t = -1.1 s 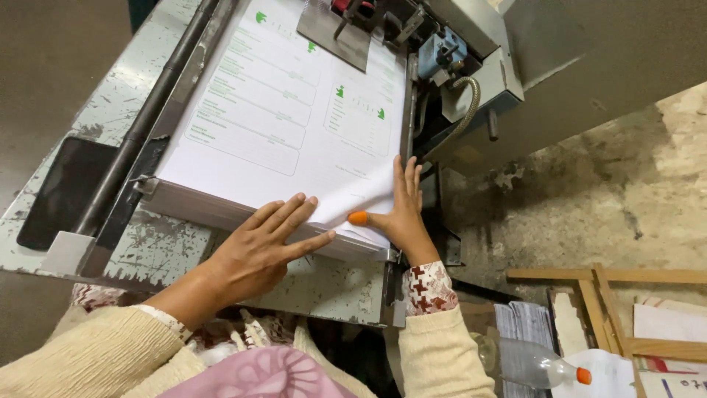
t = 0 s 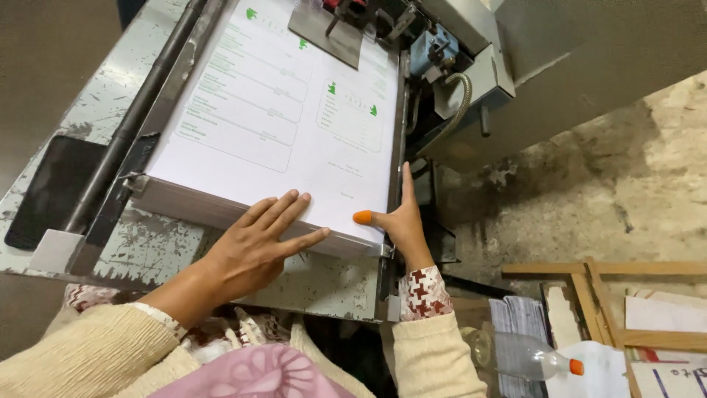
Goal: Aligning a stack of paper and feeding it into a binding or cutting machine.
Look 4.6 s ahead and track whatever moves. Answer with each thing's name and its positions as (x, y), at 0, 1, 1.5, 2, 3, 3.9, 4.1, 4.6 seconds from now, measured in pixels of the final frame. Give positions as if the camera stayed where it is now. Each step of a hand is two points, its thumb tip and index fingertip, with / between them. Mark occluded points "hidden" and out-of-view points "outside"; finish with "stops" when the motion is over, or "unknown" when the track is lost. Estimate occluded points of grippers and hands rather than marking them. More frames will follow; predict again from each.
left hand: (277, 253)/(326, 231) (279, 257)/(328, 237) (294, 242)/(325, 228) (349, 245)/(338, 206) (334, 222)/(333, 217) (300, 219)/(339, 207) (300, 219)/(326, 217) (296, 242)/(327, 218)
right hand: (348, 217)/(408, 161) (352, 220)/(412, 167) (387, 222)/(415, 193) unknown

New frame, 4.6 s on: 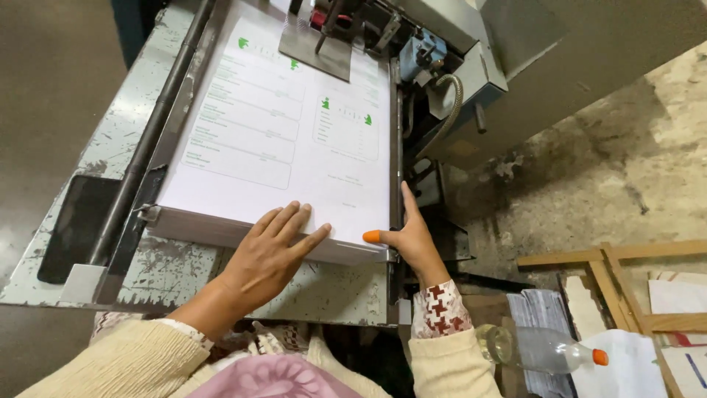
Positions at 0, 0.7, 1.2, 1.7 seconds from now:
right hand: (359, 236)/(404, 179) (374, 236)/(411, 189) (357, 228)/(408, 177) (363, 231)/(409, 180)

